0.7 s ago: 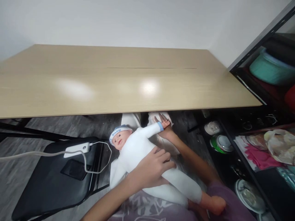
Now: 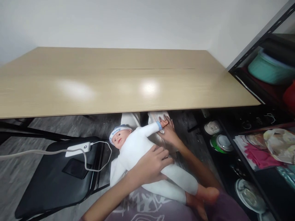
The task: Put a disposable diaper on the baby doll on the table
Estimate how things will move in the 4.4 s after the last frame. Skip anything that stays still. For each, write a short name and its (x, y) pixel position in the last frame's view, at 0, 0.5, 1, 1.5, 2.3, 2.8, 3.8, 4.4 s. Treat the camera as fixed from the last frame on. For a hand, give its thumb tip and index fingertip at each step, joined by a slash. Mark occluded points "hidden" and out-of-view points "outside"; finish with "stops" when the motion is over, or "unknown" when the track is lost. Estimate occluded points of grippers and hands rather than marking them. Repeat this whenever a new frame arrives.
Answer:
baby doll in white outfit: (148, 160) (149, 160) (149, 160) (149, 160) (151, 147) (153, 117) (144, 80) (144, 69)
left hand: (168, 174)/(169, 163) (168, 173)/(170, 163) (168, 173)/(170, 162) (168, 172)/(170, 163) (129, 151)/(115, 140) (131, 109)/(128, 98) (128, 73)/(121, 71) (125, 67)/(119, 63)
right hand: (155, 130)/(158, 118) (157, 125)/(159, 114) (170, 117)/(163, 118) (151, 136)/(146, 129) (160, 125)/(155, 115) (171, 100)/(176, 101) (158, 71)/(161, 72) (156, 66)/(161, 63)

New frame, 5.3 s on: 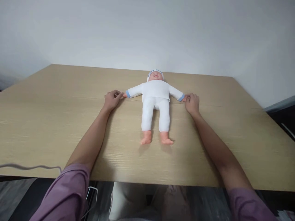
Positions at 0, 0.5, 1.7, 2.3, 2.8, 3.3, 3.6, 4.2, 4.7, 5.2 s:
white disposable diaper: (173, 216) (173, 216) (173, 216) (173, 216) (172, 214) outside outside (160, 220) (155, 186) (155, 175)
left hand: (122, 93)/(121, 96) (119, 159)/(120, 145) unknown
right hand: (188, 98)/(185, 97) (193, 156)/(193, 143) (183, 190)/(179, 186) (187, 200)/(178, 189) (181, 191)/(182, 188) (178, 220)/(181, 201) outside (197, 182)/(196, 165) (161, 181)/(158, 166) (156, 174)/(149, 155)

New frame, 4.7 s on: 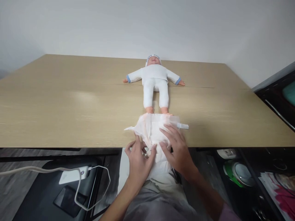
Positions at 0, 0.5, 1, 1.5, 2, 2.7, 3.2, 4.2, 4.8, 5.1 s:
baby doll in white outfit: (155, 80) (155, 80) (155, 80) (154, 78) (154, 76) (153, 71) (153, 75) (153, 78) (153, 90) (153, 90)
white disposable diaper: (158, 140) (158, 138) (157, 140) (160, 142) (159, 116) (156, 100) (155, 101) (155, 101) (154, 96) (155, 83)
left hand: (155, 146)/(139, 130) (136, 119)/(138, 105) (150, 111)/(167, 110) (163, 104)/(168, 102) unknown
right hand: (162, 142)/(159, 130) (158, 142)/(151, 126) (158, 142)/(146, 128) (151, 137)/(146, 123) (149, 105)/(147, 97) (155, 91)/(153, 87) (161, 89)/(166, 70) (174, 104)/(166, 105) (169, 105)/(163, 102) (164, 76)/(163, 80)

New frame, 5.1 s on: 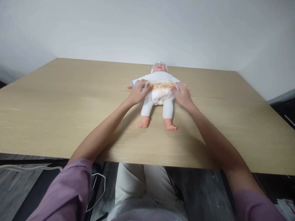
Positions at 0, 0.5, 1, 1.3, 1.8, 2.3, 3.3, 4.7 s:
white disposable diaper: (162, 93) (160, 99) (159, 104) (158, 106) stops
left hand: (154, 85)/(149, 91) (153, 86)/(154, 89) (145, 91)/(145, 94) (145, 98)/(142, 94) (149, 91)/(147, 89) (170, 103)/(169, 95) (155, 96)/(154, 92) (153, 91)/(150, 98)
right hand: (171, 86)/(170, 89) (168, 89)/(166, 90) (183, 100)/(183, 98) (175, 109)/(171, 101) (179, 107)/(183, 108) (180, 105)/(185, 111) (172, 108)/(167, 97) (151, 97)/(149, 91)

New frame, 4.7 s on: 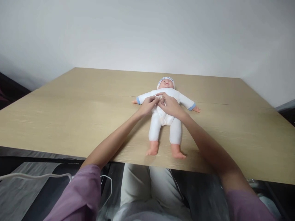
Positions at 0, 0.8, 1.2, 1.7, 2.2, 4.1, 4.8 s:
left hand: (161, 97)/(157, 104) (159, 120)/(159, 119) (165, 124)/(157, 123) (163, 122)/(160, 122) (162, 120)/(155, 116) (161, 115)/(158, 118) (154, 102)/(149, 92)
right hand: (158, 102)/(156, 97) (166, 127)/(165, 126) (170, 125)/(173, 126) (169, 128)/(168, 123) (171, 123)/(175, 119) (172, 121)/(176, 124) (180, 104)/(184, 95)

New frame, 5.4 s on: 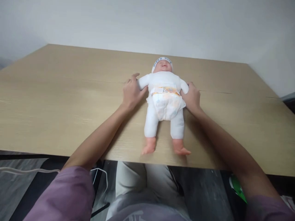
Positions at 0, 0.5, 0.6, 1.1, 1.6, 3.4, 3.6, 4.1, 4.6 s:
baby doll in white outfit: (165, 95) (186, 209) outside outside outside outside outside outside outside
white disposable diaper: (166, 104) (199, 215) outside outside outside hidden outside (162, 164) hidden
left hand: (148, 87)/(139, 76) (146, 211)/(131, 189) outside/(127, 217) outside outside outside outside outside outside
right hand: (181, 88)/(183, 85) (195, 164)/(189, 147) (190, 189)/(181, 173) outside (172, 209)/(174, 211) unknown

